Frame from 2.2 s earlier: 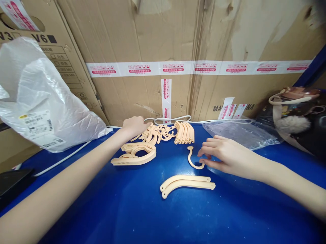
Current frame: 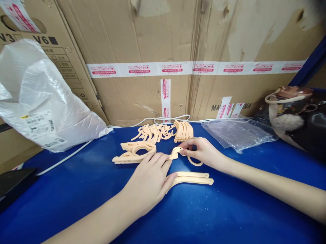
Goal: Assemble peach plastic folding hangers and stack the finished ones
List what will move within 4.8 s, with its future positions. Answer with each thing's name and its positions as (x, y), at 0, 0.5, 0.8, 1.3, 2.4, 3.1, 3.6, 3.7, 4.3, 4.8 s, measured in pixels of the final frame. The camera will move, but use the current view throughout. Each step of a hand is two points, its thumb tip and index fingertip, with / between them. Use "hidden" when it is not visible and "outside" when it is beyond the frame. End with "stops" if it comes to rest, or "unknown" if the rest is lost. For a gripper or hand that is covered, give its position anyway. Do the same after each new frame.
peach plastic hanger hook: (191, 161) (191, 161) (191, 161) (191, 158) (194, 161) (191, 147) (193, 149) (193, 149) (192, 148) (192, 146)
peach curved hanger arm: (187, 180) (187, 180) (187, 180) (187, 180) (187, 180) (193, 182) (154, 189) (163, 170) (159, 177) (164, 172)
left hand: (177, 173)/(174, 163) (177, 178)/(173, 160) (177, 177)/(173, 159) (175, 178)/(168, 177) (173, 185)/(168, 190) (177, 180)/(170, 181) (167, 152)/(166, 170) (169, 161)/(167, 175) (176, 179)/(169, 182) (176, 173)/(175, 176)
right hand: (180, 152)/(178, 150) (181, 150)/(178, 146) (194, 146)/(188, 143) (196, 150)/(189, 149) (198, 150)/(198, 153) (185, 158)/(184, 162) (187, 164)/(185, 166) (187, 163)/(184, 164) (189, 156)/(190, 155) (189, 155)/(188, 150)

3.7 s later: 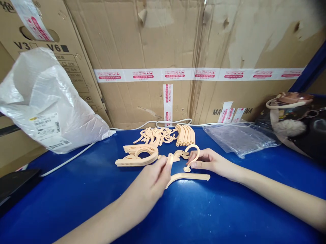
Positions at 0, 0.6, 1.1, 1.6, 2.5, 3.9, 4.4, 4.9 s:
peach curved hanger arm: (167, 173) (162, 180) (167, 175) (169, 172) (169, 172) (166, 172) (165, 174) (164, 178)
left hand: (173, 164)/(171, 178) (179, 183)/(172, 185) (179, 176)/(178, 180) (180, 176)/(182, 175) (180, 176)/(182, 176) (177, 179)/(181, 176) (180, 179)/(185, 175) (174, 181)/(176, 184)
right hand: (190, 166)/(187, 168) (192, 160)/(193, 159) (192, 159)/(190, 154) (191, 162)/(185, 151) (192, 161)/(185, 150) (193, 160)/(188, 145) (188, 165)/(184, 152) (190, 162)/(185, 143)

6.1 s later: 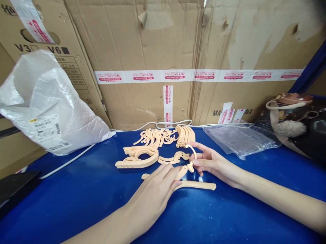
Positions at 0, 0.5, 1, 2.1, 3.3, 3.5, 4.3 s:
right hand: (193, 163)/(186, 145) (192, 164)/(184, 145) (194, 162)/(186, 141) (193, 160)/(187, 144) (193, 164)/(186, 146) (191, 163)/(185, 145) (188, 167)/(183, 149)

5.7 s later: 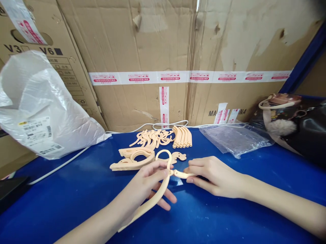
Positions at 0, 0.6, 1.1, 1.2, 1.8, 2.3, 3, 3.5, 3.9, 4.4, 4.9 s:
peach plastic hanger hook: (168, 155) (169, 154) (171, 154) (171, 154) (173, 156) (182, 160) (181, 161) (181, 162) (193, 153) (200, 158) (193, 164)
peach curved hanger arm: (149, 204) (149, 204) (148, 205) (148, 205) (156, 200) (146, 189) (144, 191) (149, 194) (190, 195) (202, 176) (199, 184)
peach curved hanger arm: (191, 176) (188, 181) (188, 184) (188, 184) (189, 184) (195, 180) (186, 167) (187, 168) (199, 154) (203, 154) (194, 158)
peach hanger end clip piece: (174, 159) (174, 159) (174, 159) (174, 159) (174, 159) (174, 159) (174, 159) (174, 159) (174, 159) (174, 162) (158, 181)
left hand: (175, 168)/(175, 169) (177, 170)/(172, 173) (176, 172)/(171, 172) (177, 172)/(171, 172) (173, 174)/(173, 178) (178, 190)/(172, 189) (178, 189)/(170, 193) (183, 198)/(178, 195) (185, 199)/(187, 202) (198, 188)/(186, 158) (152, 190)/(169, 177)
right hand: (189, 180)/(188, 183) (188, 183)/(183, 180) (186, 185)/(191, 191) (187, 186)/(190, 192) (187, 187)/(192, 193) (191, 190)/(185, 189) (200, 170)/(204, 182) (188, 178)/(186, 178) (204, 161)/(199, 162) (213, 158)/(205, 163) (203, 162)/(199, 167)

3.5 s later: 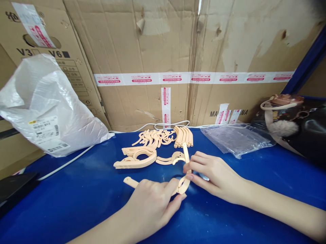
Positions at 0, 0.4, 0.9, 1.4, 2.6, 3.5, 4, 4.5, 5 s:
peach plastic hanger hook: (181, 161) (193, 153) (200, 158) (193, 163) (194, 153) (193, 157) (192, 157) stops
peach curved hanger arm: (151, 190) (190, 192) (203, 175) (199, 182) (198, 174) (195, 178) (194, 178) (194, 181) (194, 181)
peach curved hanger arm: (187, 166) (199, 153) (203, 154) (194, 158) (196, 149) (195, 153) (194, 154) stops
peach hanger end clip piece: (172, 159) (172, 159) (174, 160) (160, 179) (165, 174) (169, 182) stops
left hand: (183, 195)/(179, 192) (185, 196)/(187, 199) (198, 186)/(186, 157) (153, 187)/(170, 175) (171, 174)/(169, 187) (174, 183)/(170, 187) (173, 184)/(168, 187) stops
right hand: (188, 176)/(186, 176) (204, 160)/(199, 161) (213, 158)/(205, 163) (204, 161)/(199, 166) (190, 179)/(185, 175) (190, 185)/(183, 180) (188, 184)/(183, 182) (188, 186)/(183, 186) (189, 188)/(182, 186)

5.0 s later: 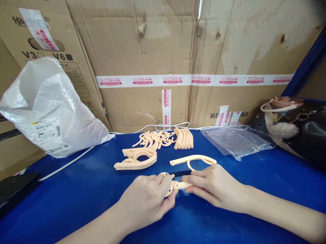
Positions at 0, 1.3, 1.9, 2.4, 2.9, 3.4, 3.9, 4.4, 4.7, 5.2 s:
peach plastic hanger hook: (192, 161) (189, 160) (180, 163) (186, 154) (187, 153) (187, 152) (185, 155) (183, 165) (183, 176) (203, 197)
peach curved hanger arm: (195, 183) (193, 184) (193, 198) (194, 186) (190, 185) (189, 188) (188, 190) (190, 191) (190, 192) (199, 219)
peach curved hanger arm: (194, 157) (190, 156) (184, 158) (191, 151) (192, 149) (192, 149) (190, 151) (187, 160) (187, 168) (197, 190)
peach hanger end clip piece: (168, 184) (166, 182) (160, 180) (176, 172) (182, 177) (184, 183) (183, 185) (180, 185) (171, 184) (158, 182)
left hand: (174, 188)/(170, 189) (176, 192)/(171, 196) (164, 217)/(167, 215) (159, 186)/(181, 189) (169, 190)/(179, 192) (175, 198)/(180, 189) (175, 197)/(181, 187) (173, 193)/(184, 190) (178, 200)/(189, 191) (181, 216)/(196, 215)
right hand: (190, 190)/(182, 187) (189, 191)/(181, 181) (193, 165)/(185, 163) (197, 157)/(189, 155) (195, 157)/(189, 153) (195, 158)/(189, 154) (193, 162)/(187, 157) (193, 170)/(183, 164) (194, 179)/(184, 176) (191, 190)/(188, 182)

